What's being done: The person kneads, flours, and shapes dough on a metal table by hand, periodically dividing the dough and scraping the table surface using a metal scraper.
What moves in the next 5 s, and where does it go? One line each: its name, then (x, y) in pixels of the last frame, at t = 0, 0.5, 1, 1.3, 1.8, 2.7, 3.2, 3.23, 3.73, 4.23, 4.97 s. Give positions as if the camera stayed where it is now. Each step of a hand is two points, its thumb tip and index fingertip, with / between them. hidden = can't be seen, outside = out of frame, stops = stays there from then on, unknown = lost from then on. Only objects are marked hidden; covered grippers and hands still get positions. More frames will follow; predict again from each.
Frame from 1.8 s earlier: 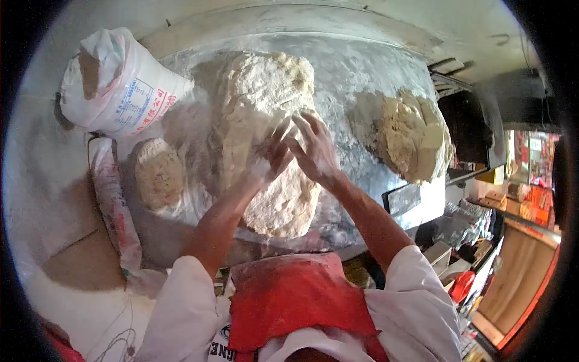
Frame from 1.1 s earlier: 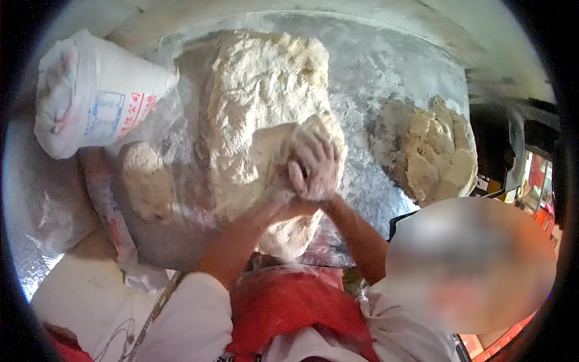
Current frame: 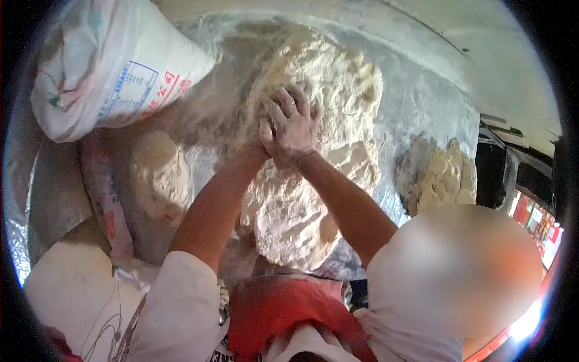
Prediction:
large white dough mass: (309, 145) (346, 125) (333, 157) (328, 197) (309, 214) (299, 284) (299, 284) (299, 284) (313, 240) (338, 217) (353, 143)
left hand: (272, 113)/(285, 91) (331, 92)/(341, 82) (350, 173)/(352, 152) (342, 205)/(347, 185) (297, 204)/(297, 180) (303, 294)/(320, 279) (240, 262)/(243, 245) (241, 261)/(241, 244) (290, 256)/(293, 234) (312, 194)/(306, 160) unknown
right hand: (265, 129)/(266, 99) (332, 106)/(336, 79) (344, 176)/(348, 152) (336, 207)/(339, 184) (279, 200)/(279, 177) (343, 252)/(358, 241) (329, 257)/(347, 246) (328, 257)/(346, 246) (301, 243)/(316, 222) (357, 184)/(379, 158) (292, 97)/(305, 54)

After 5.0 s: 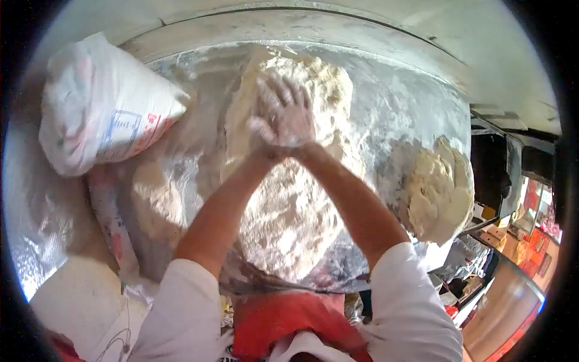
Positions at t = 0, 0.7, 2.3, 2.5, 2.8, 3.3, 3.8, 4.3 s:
large white dough mass: (291, 163) (282, 150) (294, 203) (294, 212) (289, 216) (277, 190) (280, 201) (286, 193)
right hand: (247, 127)/(259, 83) (306, 76)/(317, 58) (315, 196)/(317, 169) (301, 222)/(297, 196) (274, 231)/(269, 206) (232, 180)/(223, 158) (247, 239)/(229, 221) (285, 178)/(281, 152)

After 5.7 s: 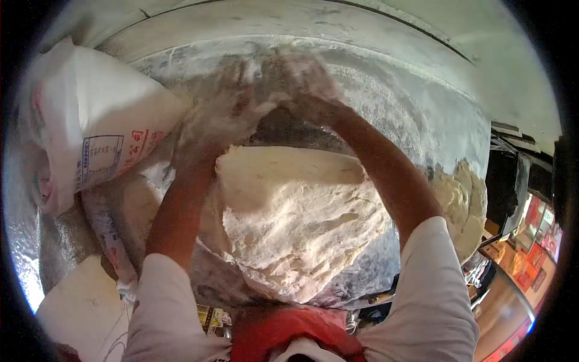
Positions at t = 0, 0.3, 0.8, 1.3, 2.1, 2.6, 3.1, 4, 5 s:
left hand: (257, 110)/(257, 80) (242, 135)/(238, 94) (309, 75)/(322, 55) (224, 219)/(226, 202) (278, 217)/(264, 189) (287, 247)/(285, 222) (273, 235)/(305, 217) (317, 237)/(325, 227) (290, 128)/(277, 114)
right hand: (284, 88)/(286, 55) (403, 123)/(416, 103) (393, 182)/(409, 166) (397, 184)/(410, 169) (228, 193)/(225, 165) (246, 256)/(233, 238) (287, 257)/(283, 237) (304, 271)/(303, 250) (328, 155)/(336, 144)

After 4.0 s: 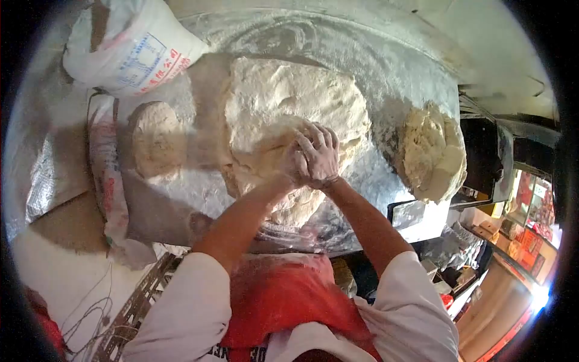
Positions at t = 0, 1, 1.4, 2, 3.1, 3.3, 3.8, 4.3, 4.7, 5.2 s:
large white dough mass: (294, 134) (290, 137) (292, 159) (287, 169) (287, 152) (287, 151) (284, 146) (290, 147) (288, 159) (277, 202)
left hand: (307, 151)/(314, 135) (284, 62)/(274, 57) (260, 181)/(261, 168) (281, 188)/(275, 160) (292, 173)/(291, 137) (295, 165)/(293, 126) (298, 186)/(303, 154) (298, 134)/(301, 111) (281, 123)/(282, 112) (255, 236)/(257, 233)
right hand: (297, 155)/(296, 128) (310, 65)/(316, 69) (309, 191)/(324, 170) (259, 194)/(256, 167) (267, 160)/(272, 131) (268, 158)/(274, 126) (272, 192)/(280, 152) (306, 126)/(312, 97) (318, 124)/(318, 110) (293, 247)/(304, 235)

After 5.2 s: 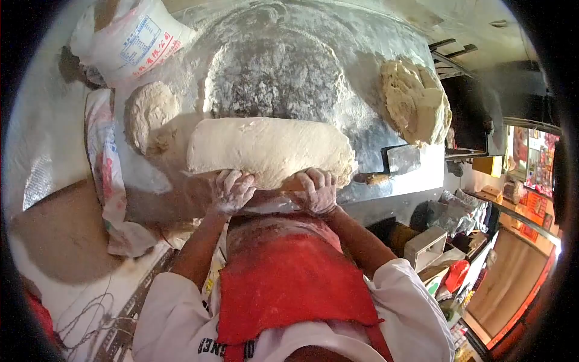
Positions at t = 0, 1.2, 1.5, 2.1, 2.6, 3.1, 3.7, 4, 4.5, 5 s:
large white dough mass: (270, 152) (262, 108) (254, 50) (257, 54) (250, 29) (250, 35) stops
metal scraper with wooden handle: (402, 160) (402, 160) (402, 160) (402, 160) (402, 160) (402, 160) (405, 164) (356, 178) (251, 187) (265, 164)
left hand: (251, 187)/(252, 178) (213, 83)/(235, 91) (231, 12)/(228, 20) (230, 84)/(242, 82) (212, 49)/(231, 37) (283, 118)/(269, 90) (201, 167)/(186, 147) (201, 166)/(184, 148) (173, 180)/(155, 168) (168, 182)/(154, 172)
right hand: (291, 193)/(299, 174) (319, 117)/(303, 121) (283, 72)/(281, 83) (284, 68)/(294, 68) (256, 38)/(281, 35) (343, 156)/(356, 144) (391, 178)/(388, 181) (345, 198)/(348, 194) (294, 216)/(292, 200) (298, 157)/(299, 158)

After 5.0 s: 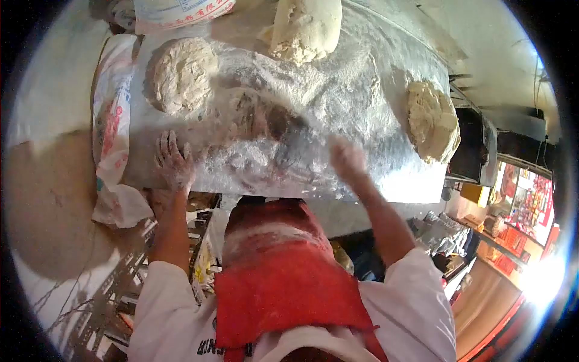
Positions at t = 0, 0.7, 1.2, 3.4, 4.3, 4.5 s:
metal scraper with wooden handle: (299, 147) (216, 146) (326, 143) (239, 109) stops
small smooth wedge of yellowish dough: (444, 135) (444, 135) (444, 135) (444, 135) (444, 128) (438, 115)
left hand: (186, 145)/(172, 131) (183, 146)/(170, 131) (183, 146)/(173, 131) (177, 141)/(162, 131) (430, 140)/(422, 136) (429, 128)/(416, 128)
right hand: (334, 146)/(333, 148) (263, 165)/(256, 156) (353, 149)/(353, 151) (373, 176)/(373, 169) (437, 137)/(454, 128) (424, 131)/(434, 118)

